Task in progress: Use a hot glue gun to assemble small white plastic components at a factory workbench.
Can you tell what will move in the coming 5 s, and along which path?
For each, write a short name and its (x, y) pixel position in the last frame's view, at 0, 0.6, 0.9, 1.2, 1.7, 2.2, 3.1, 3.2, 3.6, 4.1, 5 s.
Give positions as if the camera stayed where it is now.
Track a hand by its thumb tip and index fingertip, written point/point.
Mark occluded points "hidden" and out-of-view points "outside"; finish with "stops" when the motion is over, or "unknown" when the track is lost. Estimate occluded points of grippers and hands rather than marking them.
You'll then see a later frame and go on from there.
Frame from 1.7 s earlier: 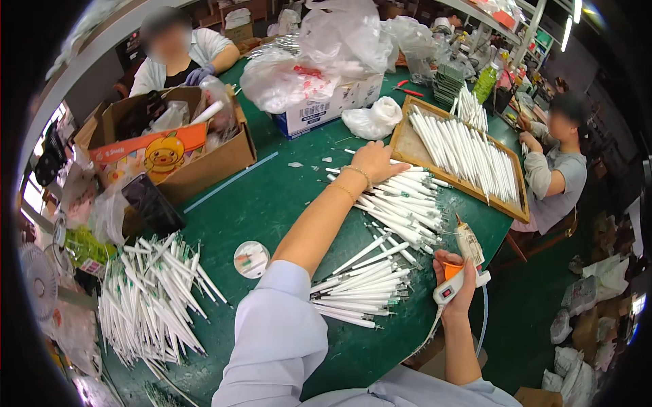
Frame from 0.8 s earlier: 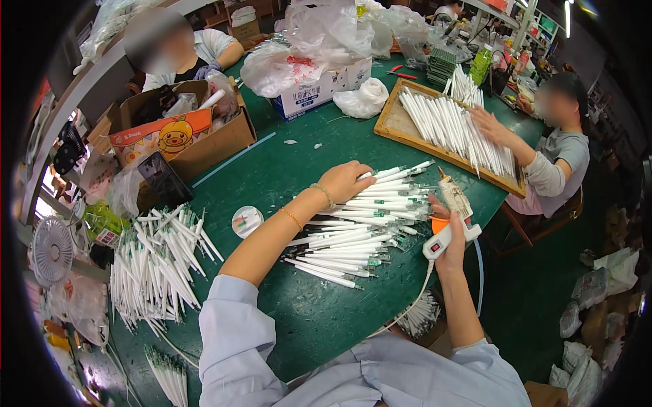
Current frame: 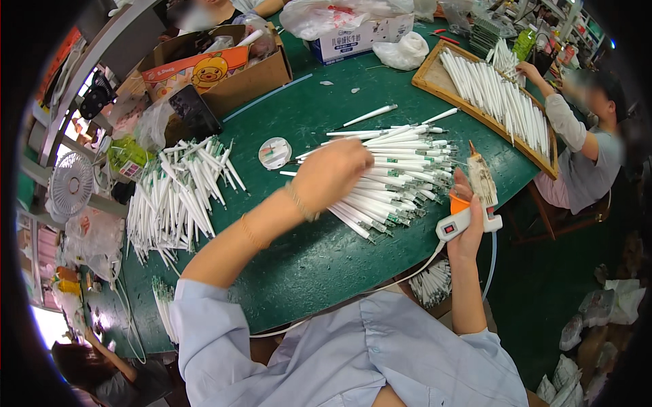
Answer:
hot glue gun: (481, 195) (483, 219) (399, 255) (355, 278) (349, 278) (349, 277) (405, 224) (406, 220) (417, 218) (353, 271) (342, 276)
white plastic pen barrel: hidden (335, 238) (283, 279) (281, 280) (280, 286) (279, 285) (250, 270) stops
white plastic pen barrel: hidden hidden hidden hidden hidden hidden hidden (331, 212) (281, 225) (277, 279) (280, 283)
left hand: (363, 175)/(364, 165) (330, 251)/(331, 230) (294, 279)/(286, 242) (295, 293)/(285, 256) (296, 296)/(290, 264) (296, 295)/(288, 263) (278, 256)/(289, 232) (309, 245)/(319, 224) (323, 237)/(326, 221) (287, 289)/(281, 254) (285, 293)/(281, 262)
right hand: (474, 198)/(455, 187) (469, 229)/(448, 221) (403, 273)/(391, 284) (360, 292)/(345, 288) (353, 296)/(341, 292) (352, 295)/(340, 292) (405, 235)/(394, 259) (410, 232)/(396, 255) (421, 231)/(403, 252) (359, 286)/(348, 292) (343, 295)/(339, 294)

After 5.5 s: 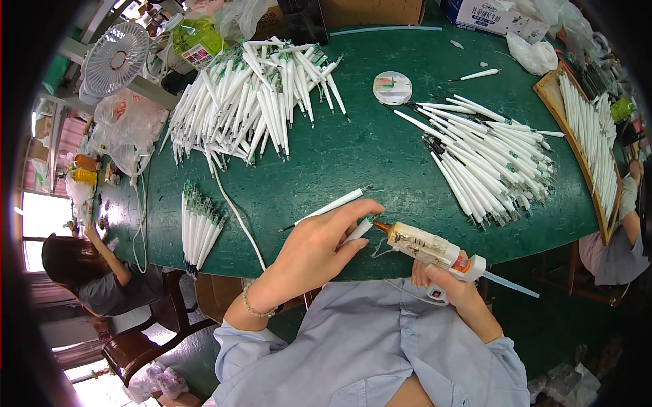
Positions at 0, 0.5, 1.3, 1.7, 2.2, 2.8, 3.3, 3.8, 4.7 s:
hot glue gun: (430, 248) (459, 231) (525, 223) (461, 243) (442, 245) (440, 244) (430, 250) (517, 221) (526, 225)
white plastic pen barrel: (359, 231) (343, 179) (324, 199) stops
white plastic pen barrel: hidden hidden (393, 171) (391, 214) (379, 224) (377, 223) (375, 219) (358, 211) (325, 195)
left hand: (360, 245)/(376, 208) (340, 195)/(360, 164) (431, 206)/(445, 186) (385, 232)/(404, 191) (378, 239)/(396, 200) (376, 237)/(395, 199) (371, 231)/(396, 197) (364, 176)/(382, 162) (450, 230)/(456, 221)
right hand: (426, 270)/(415, 264) (455, 249)/(441, 263) (525, 237)/(499, 251) (468, 264)/(443, 266) (440, 266)/(422, 254) (436, 265)/(423, 252) (420, 271)/(418, 265) (516, 233)/(494, 252) (527, 238)/(504, 252)

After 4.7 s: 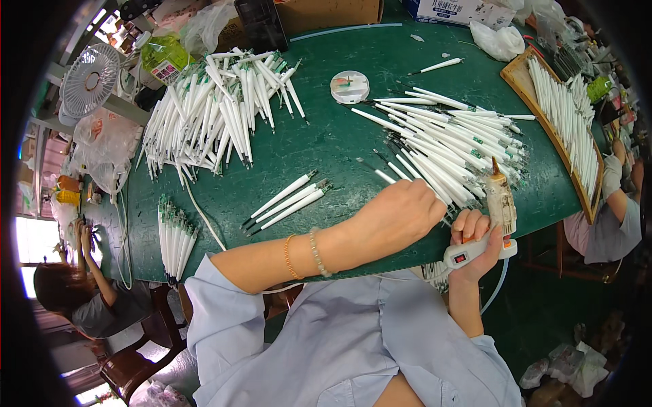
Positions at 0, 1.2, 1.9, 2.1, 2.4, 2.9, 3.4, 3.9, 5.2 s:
hot glue gun: (499, 212) (411, 239) (409, 237) (445, 220) (480, 214) (496, 212) (413, 240) (407, 239) (435, 224)
white plastic pen barrel: (389, 179) (332, 223) (327, 212) (278, 163) (275, 175) (272, 195) stops
white plastic pen barrel: hidden (411, 193) (411, 193) (411, 193) (411, 193) (339, 190) (337, 223) (330, 221) (274, 166)
left hand: (418, 223)/(423, 213) (344, 238)/(355, 197) (336, 223)/(349, 182) (286, 174)/(299, 147) (341, 175)/(357, 160) (393, 218)/(405, 200) (350, 237)/(360, 195) (344, 235)/(356, 195) (281, 175)/(297, 148)
right hand: (501, 224)/(478, 240) (409, 258)/(404, 269) (400, 259)/(394, 258) (445, 238)/(431, 257) (481, 231)/(459, 250) (502, 227)/(477, 246) (417, 261)/(398, 268) (404, 259)/(391, 257) (430, 243)/(421, 259)

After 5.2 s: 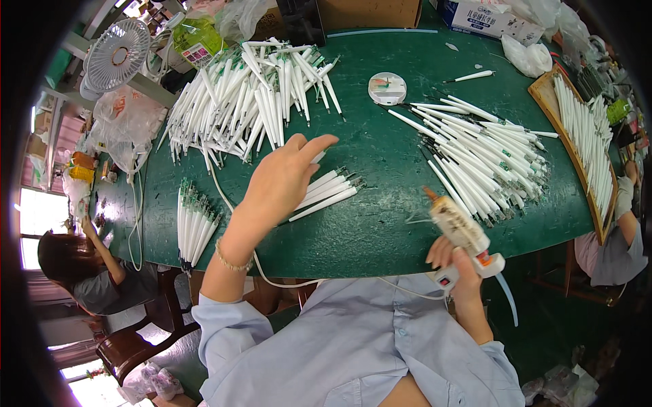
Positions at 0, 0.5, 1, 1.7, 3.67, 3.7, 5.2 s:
hot glue gun: (461, 230) (508, 220) (523, 223) (441, 244) (448, 232) (449, 230) (513, 223)
white plastic pen barrel: (317, 158) (298, 159) (298, 159) (298, 159) (298, 159) (298, 159) hidden
white plastic pen barrel: (448, 191) (459, 199) (442, 204) (360, 228) (311, 157) (313, 157) hidden
left hand: (315, 169)/(334, 144) (427, 197)/(440, 189) (415, 218)/(425, 203) (362, 232)/(377, 192) (315, 170)/(331, 145) (315, 167)/(331, 144) (455, 160)/(455, 154)
right hand: (456, 248)/(445, 264) (506, 235)/(485, 255) (527, 237)/(502, 253) (442, 267)/(426, 275) (442, 253)/(434, 264) (443, 253)/(435, 261) (512, 236)/(489, 251)

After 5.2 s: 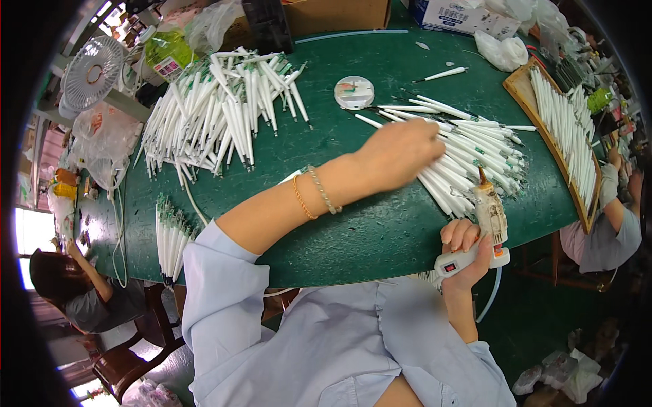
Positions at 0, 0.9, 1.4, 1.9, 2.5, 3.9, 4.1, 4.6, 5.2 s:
hot glue gun: (490, 221) (429, 240) (409, 247) (407, 246) (406, 247) (510, 220) (497, 219) (419, 247) (413, 246)
white plastic pen barrel: hidden (330, 218) (334, 231) (334, 233) (333, 233) hidden hidden hidden hidden
white plastic pen barrel: hidden hidden hidden hidden hidden (400, 187) (413, 203) (335, 242) (341, 237)
left hand: (426, 161)/(426, 155) (336, 236)/(339, 190) (339, 246)/(346, 207) (342, 248)/(350, 210) (339, 247)/(348, 209) (430, 222)/(436, 211) (388, 226)/(406, 198) (340, 244)/(352, 205) (343, 247)/(354, 213)
right hand: (489, 235)/(466, 251) (436, 265)/(416, 277) (406, 268)/(387, 251) (404, 268)/(388, 252) (403, 268)/(389, 255) (511, 236)/(485, 249) (500, 238)/(472, 253) (424, 268)/(406, 272) (413, 269)/(394, 249)

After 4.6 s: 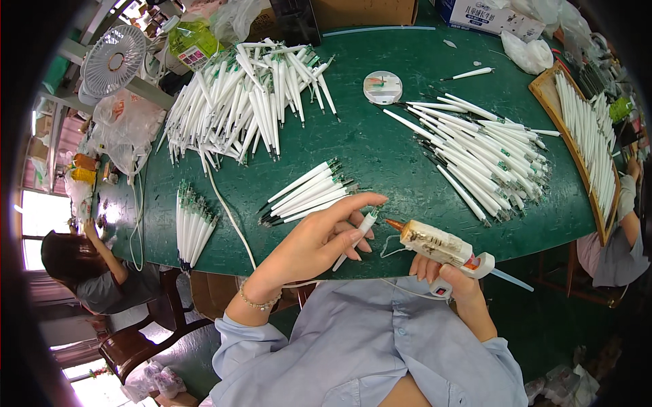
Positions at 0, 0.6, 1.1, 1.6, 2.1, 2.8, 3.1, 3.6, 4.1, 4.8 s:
hot glue gun: (441, 245) (435, 244) (434, 245) (421, 248) (513, 222) (517, 220) (452, 242) (430, 248) (428, 248) (449, 235)
white plastic pen barrel: (359, 235) (365, 231) (365, 229) (349, 223) hidden hidden hidden hidden hidden hidden
white plastic pen barrel: (461, 193) (461, 193) (461, 193) (461, 193) (461, 193) (412, 208) (368, 226) (362, 232) hidden hidden
left hand: (364, 238)/(378, 199) (367, 241)/(379, 208) (364, 240)/(380, 208) (346, 232)/(361, 200) (356, 206)/(383, 186) (400, 226)/(422, 192) (368, 243)/(380, 200) (365, 245)/(379, 205) unknown
right hand: (445, 267)/(426, 270) (433, 267)/(416, 247) (429, 269)/(416, 253) (414, 272)/(408, 253) (510, 240)/(486, 257) (520, 242)/(493, 255) (457, 266)/(438, 263) (426, 272)/(412, 253) (423, 272)/(413, 261) (445, 255)/(434, 265)

